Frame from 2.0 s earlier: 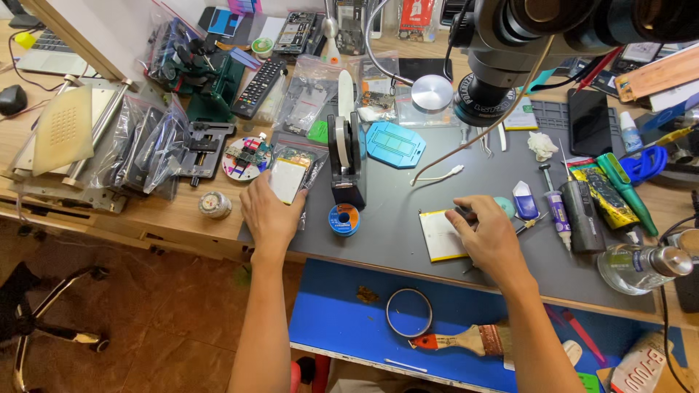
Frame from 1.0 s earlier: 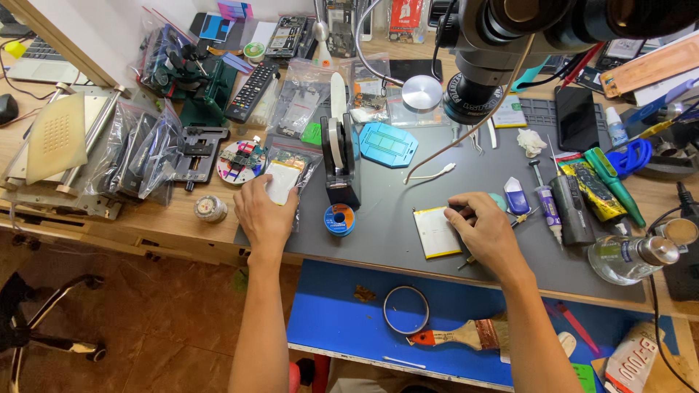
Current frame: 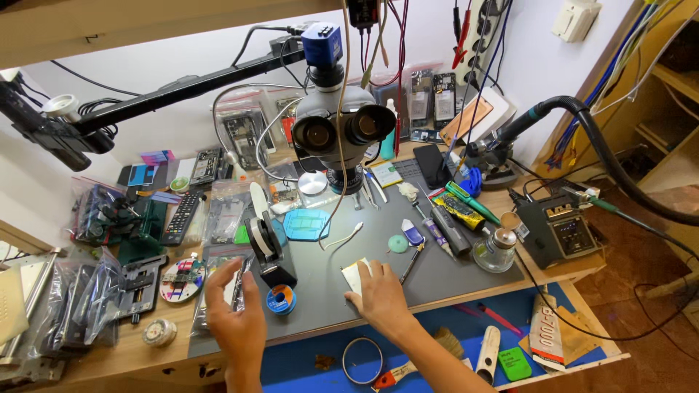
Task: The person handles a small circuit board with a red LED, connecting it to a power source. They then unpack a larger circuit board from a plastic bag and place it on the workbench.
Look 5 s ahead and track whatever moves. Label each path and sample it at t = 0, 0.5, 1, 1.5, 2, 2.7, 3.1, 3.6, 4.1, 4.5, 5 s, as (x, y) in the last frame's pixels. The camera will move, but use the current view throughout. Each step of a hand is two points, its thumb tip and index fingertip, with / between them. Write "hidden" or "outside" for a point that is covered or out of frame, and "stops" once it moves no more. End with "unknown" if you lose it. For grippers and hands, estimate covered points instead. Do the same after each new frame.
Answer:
flat phone battery with yellow edges: (358, 279) (357, 278) (363, 275) (455, 235) (487, 235) (476, 242) (464, 242) (464, 242) (472, 237) (469, 241) (467, 242)
small circuit board with LED: hidden hidden (450, 161) (450, 161) (448, 183) (437, 198) (449, 203) (454, 207) (443, 209) stops
grey USB cable: hidden hidden (466, 91) (466, 91) (454, 97) (464, 104) (476, 107) (478, 111) (465, 111) stops
left hand: (245, 275)/(238, 262) (305, 271)/(303, 256) (404, 254)/(404, 238) (439, 184)/(425, 166) (453, 183)/(454, 179) (431, 209)/(441, 203) (446, 216)/(451, 216) (455, 223)/(457, 222) (434, 217)/(433, 200) (432, 220)/(435, 200) (428, 222)/(435, 201)
right hand: (346, 295)/(361, 264) (348, 296)/(361, 269) (355, 282)/(364, 274) (454, 233)/(452, 221) (491, 229)/(478, 219) (468, 260)/(473, 218) (446, 265)/(461, 213) (467, 224)/(464, 217) (466, 215)/(464, 212) (460, 223)/(459, 218) (456, 226)/(456, 219)

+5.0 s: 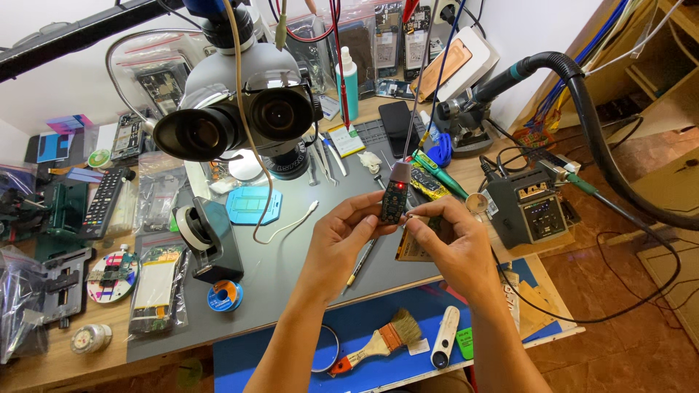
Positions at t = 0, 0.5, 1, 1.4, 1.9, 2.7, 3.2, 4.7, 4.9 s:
flat phone battery with yellow edges: (419, 241) (414, 240) (410, 236) (409, 233) (407, 236) (401, 233) (435, 256) (412, 258) (416, 246)
small circuit board with LED: (394, 202) (394, 201) (394, 203) (393, 204) (393, 207) (377, 201) (376, 198) (383, 203) (383, 203)
grey USB cable: (417, 93) (419, 94) (417, 93) (424, 92) (431, 96) (410, 90) (403, 90) (412, 91) (414, 92)
left hand: (374, 221)/(383, 194) (372, 221)/(381, 194) (378, 225)/(384, 201) (375, 225)/(382, 205) (387, 227)/(387, 208) (372, 216)/(373, 200) (366, 221)/(371, 203) (372, 225)/(379, 207) (373, 225)/(379, 207)
right hand: (407, 224)/(408, 214) (404, 221)/(404, 212) (400, 218)/(402, 209) (400, 217)/(400, 209) (392, 219)/(395, 212) (392, 219)/(391, 209) (417, 218)/(404, 239) (405, 232)/(394, 232) (408, 226)/(407, 220)

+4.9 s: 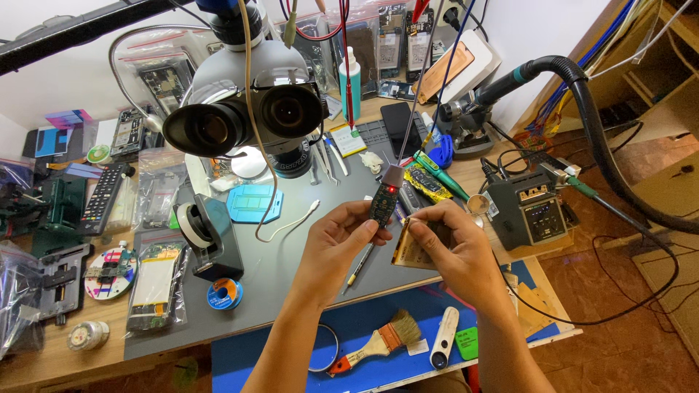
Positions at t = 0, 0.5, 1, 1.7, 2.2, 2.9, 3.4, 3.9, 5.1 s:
flat phone battery with yellow edges: (416, 247) (404, 238) (401, 237) (397, 238) (396, 239) (400, 229) stops
small circuit board with LED: (384, 203) (384, 202) (383, 205) (384, 205) (387, 202) (390, 199) (390, 194) (395, 194) (392, 201)
grey USB cable: (418, 93) (422, 91) (424, 96) (427, 100) (441, 103) (462, 100) (458, 93) (465, 95) (455, 97)
left hand: (374, 225)/(380, 207) (377, 224)/(379, 206) (383, 222)/(379, 206) (381, 222)/(379, 207) (381, 214)/(383, 193) (383, 215)/(385, 187) (382, 211)/(382, 188) (383, 214)/(383, 197) (380, 214)/(380, 206)
right hand: (409, 226)/(408, 220) (398, 221)/(402, 215) (394, 221)/(396, 215) (392, 223)/(395, 213) (389, 220)/(393, 212) (391, 213)/(390, 204) (390, 211)/(388, 201) (394, 210)/(393, 197) (390, 217)/(391, 204)

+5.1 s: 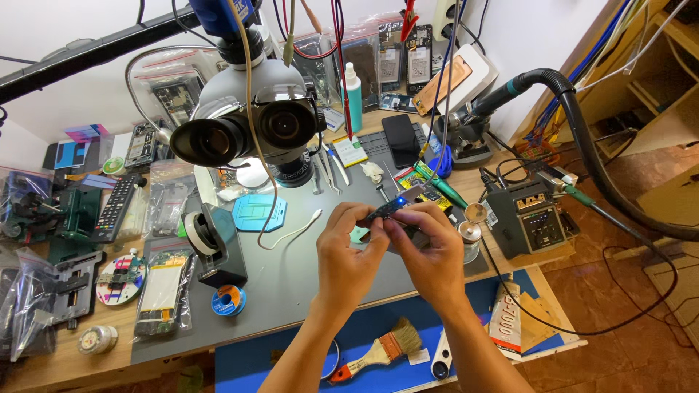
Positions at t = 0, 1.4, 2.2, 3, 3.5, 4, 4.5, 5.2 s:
flat phone battery with yellow edges: (400, 238) (395, 243) (374, 248) (357, 247) (392, 259) (433, 235) (465, 153) (451, 196)
small circuit board with LED: (389, 209) (398, 201) (388, 208) (383, 214) (380, 220) (384, 202) (373, 138) (367, 190)
red and black alligator clip leads: (408, 22) (408, 22) (408, 22) (408, 22) (408, 22) (408, 22) (408, 22) outside
grey USB cable: (448, 109) (454, 79) (445, 82) (460, 74) (443, 68) outside outside (373, 27)
left hand: (378, 221)/(378, 213) (384, 218)/(385, 213) (378, 225)/(377, 224) (369, 229)/(367, 232) (371, 237)/(374, 234) (399, 222)/(407, 213) (395, 152)/(409, 143) (386, 207)/(392, 201)
right hand: (388, 224)/(388, 211) (401, 221)/(399, 214) (394, 230)/(393, 222) (384, 233)/(380, 236) (388, 235)/(385, 237) (420, 224)/(409, 205) (430, 141)/(419, 97) outside

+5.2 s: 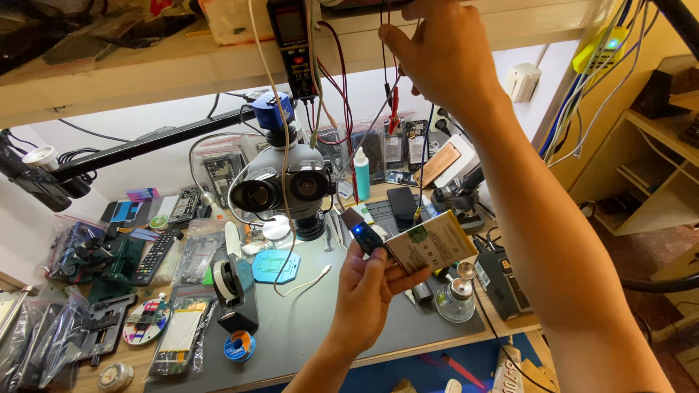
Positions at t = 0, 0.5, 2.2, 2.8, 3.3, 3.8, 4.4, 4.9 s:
flat phone battery with yellow edges: (431, 243) (452, 261) (455, 207) (460, 132) (468, 76) (430, 54) (426, 137) (431, 187)
small circuit board with LED: (366, 237) (406, 244) (390, 192) (374, 124) (394, 96) (367, 86) (365, 134) (386, 159)
red and black alligator clip leads: (392, 102) hidden (351, 116) stops
dark blue cable with yellow plugs: (427, 136) (427, 136) (427, 136) (437, 77) (440, 47) (495, 71) (454, 32) (454, 32)
grey USB cable: (371, 126) (412, 25) (378, 113) (391, 79) (423, 66) (412, 68) (401, 70) (395, 78)
left hand: (381, 250)/(386, 246) (420, 256)/(423, 243) (406, 208)/(403, 203) (397, 140)/(396, 127) (420, 102)/(412, 100) (394, 83)/(405, 74) (384, 145)/(377, 146) (396, 175)/(389, 174)
right hand: (384, 29)/(398, 22) (291, 50)/(305, 51) (353, 54)/(399, 83) (482, 123)/(479, 113) (439, 123)/(437, 105) (500, 94)/(503, 80) (462, 79)/(447, 74) (405, 55)/(397, 68)

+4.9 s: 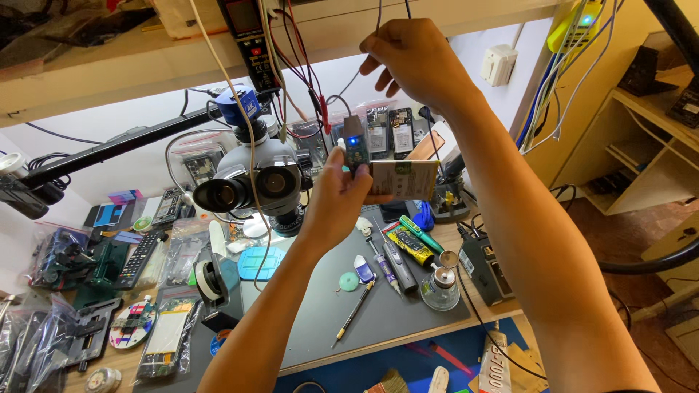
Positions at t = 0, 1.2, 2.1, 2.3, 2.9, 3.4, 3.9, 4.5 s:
flat phone battery with yellow edges: (404, 180) (360, 35) (379, 20) hidden hidden hidden hidden hidden
small circuit board with LED: (356, 153) (308, 73) (344, 42) (333, 38) (306, 19) (314, 15) (306, 15) hidden
grey USB cable: (360, 68) (269, 35) (309, 47) (306, 34) (318, 10) (324, 45) (330, 46) (325, 43)
left hand: (367, 169)/(360, 168) (341, 72)/(337, 70) (353, 28)/(362, 39) (340, 20)/(344, 34) (327, 1)/(326, 16) outside/(325, 23) outside/(323, 21) (321, 19)/(325, 31)
right hand: (368, 43)/(363, 57) (385, 80)/(374, 41) (401, 20)/(386, 1) (384, 14)/outside (374, 5)/outside (371, 6)/outside (346, 11)/outside (337, 9)/outside

